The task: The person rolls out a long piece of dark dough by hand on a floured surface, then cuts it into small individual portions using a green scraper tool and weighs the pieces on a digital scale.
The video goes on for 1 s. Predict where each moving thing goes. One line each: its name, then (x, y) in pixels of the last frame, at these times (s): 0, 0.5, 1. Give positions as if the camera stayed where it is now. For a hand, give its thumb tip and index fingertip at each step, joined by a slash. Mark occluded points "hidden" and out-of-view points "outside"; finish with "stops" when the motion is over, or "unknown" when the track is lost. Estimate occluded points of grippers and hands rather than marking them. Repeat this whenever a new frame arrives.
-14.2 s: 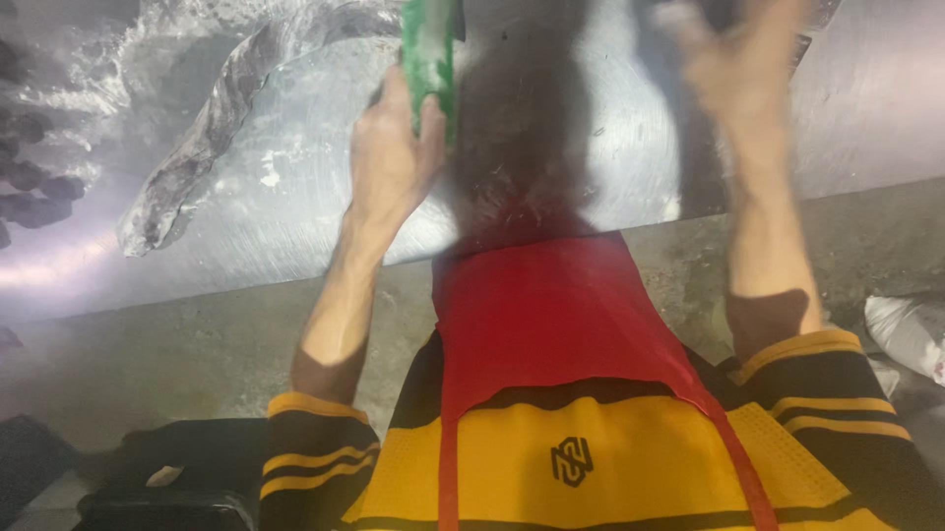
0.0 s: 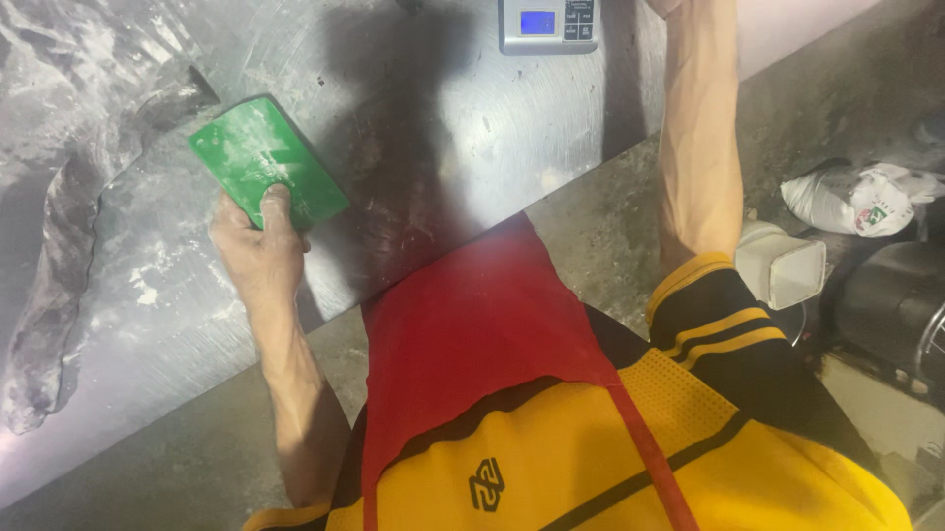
green plastic dough scraper: (269, 162) (283, 159) (201, 160)
left hand: (275, 188)/(276, 178) (289, 184)/(296, 169) (222, 192)/(206, 168)

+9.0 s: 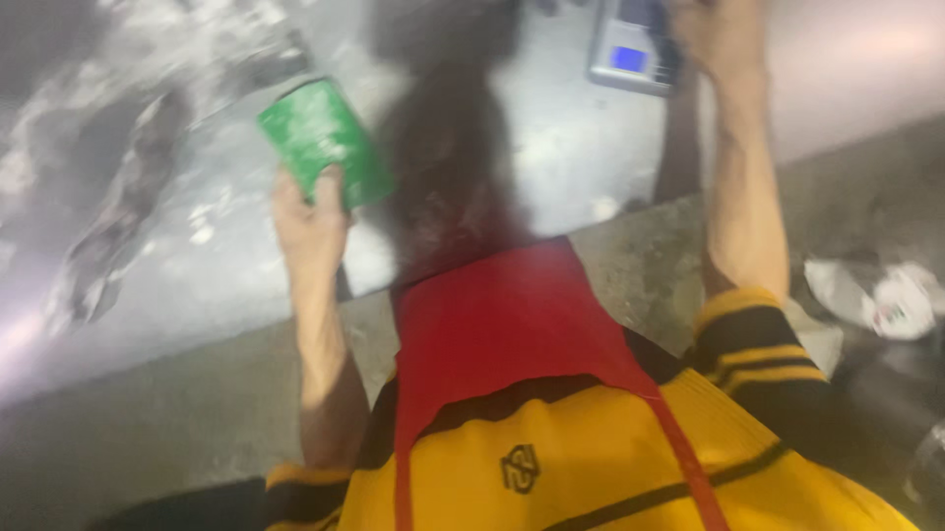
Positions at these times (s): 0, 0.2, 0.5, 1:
green plastic dough scraper: (325, 142) (293, 123) (305, 88) (300, 93)
small dark dough piece: hidden outside (389, 53) (358, 74)
left hand: (328, 168)/(323, 155) (306, 157)/(293, 129) (319, 129)/(303, 119) (312, 128)/(295, 111)
right hand: (685, 0)/outside (628, 3)/outside (375, 68)/(375, 53) (351, 88)/(344, 63)

